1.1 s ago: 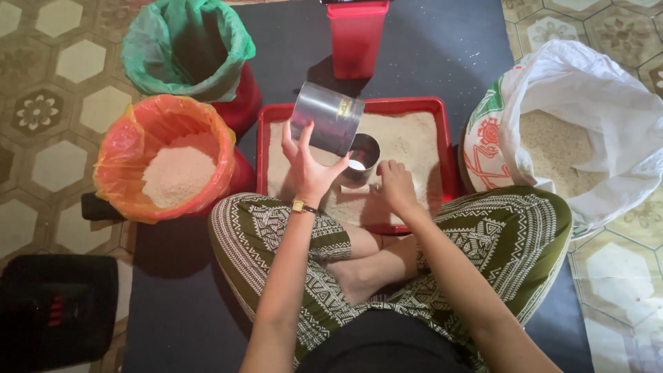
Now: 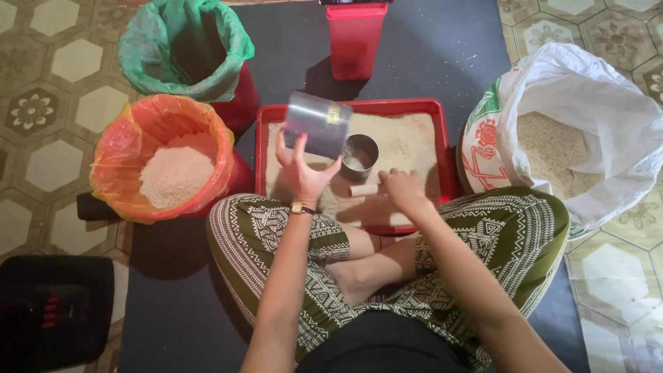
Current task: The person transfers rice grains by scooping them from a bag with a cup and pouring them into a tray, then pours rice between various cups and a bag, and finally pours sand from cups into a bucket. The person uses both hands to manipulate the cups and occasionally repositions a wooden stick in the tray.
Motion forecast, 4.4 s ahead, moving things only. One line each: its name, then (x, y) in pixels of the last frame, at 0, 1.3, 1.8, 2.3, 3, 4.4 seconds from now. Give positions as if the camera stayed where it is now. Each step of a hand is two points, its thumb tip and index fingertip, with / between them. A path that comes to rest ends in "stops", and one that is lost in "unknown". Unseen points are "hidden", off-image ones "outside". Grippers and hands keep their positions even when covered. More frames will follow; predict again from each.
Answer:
large metal cup: (317, 125) (303, 152) (303, 152) (303, 152) (304, 147) (319, 146)
small metal cup with handle: (359, 156) (329, 133) (148, 141) (284, 128) (364, 164) (376, 142)
wooden stick: (375, 189) (379, 180) (378, 181) (358, 204) (364, 212) (364, 212)
left hand: (340, 154)/(306, 134) (330, 157)/(329, 156) (138, 170)/(150, 168) (273, 147)/(273, 145) (325, 150)/(280, 133) (329, 154)/(277, 142)
right hand: (393, 182)/(384, 179) (386, 175)/(381, 172) (383, 176)/(382, 173) (366, 207)/(363, 194) (375, 187)/(366, 177) (393, 145)/(387, 151)

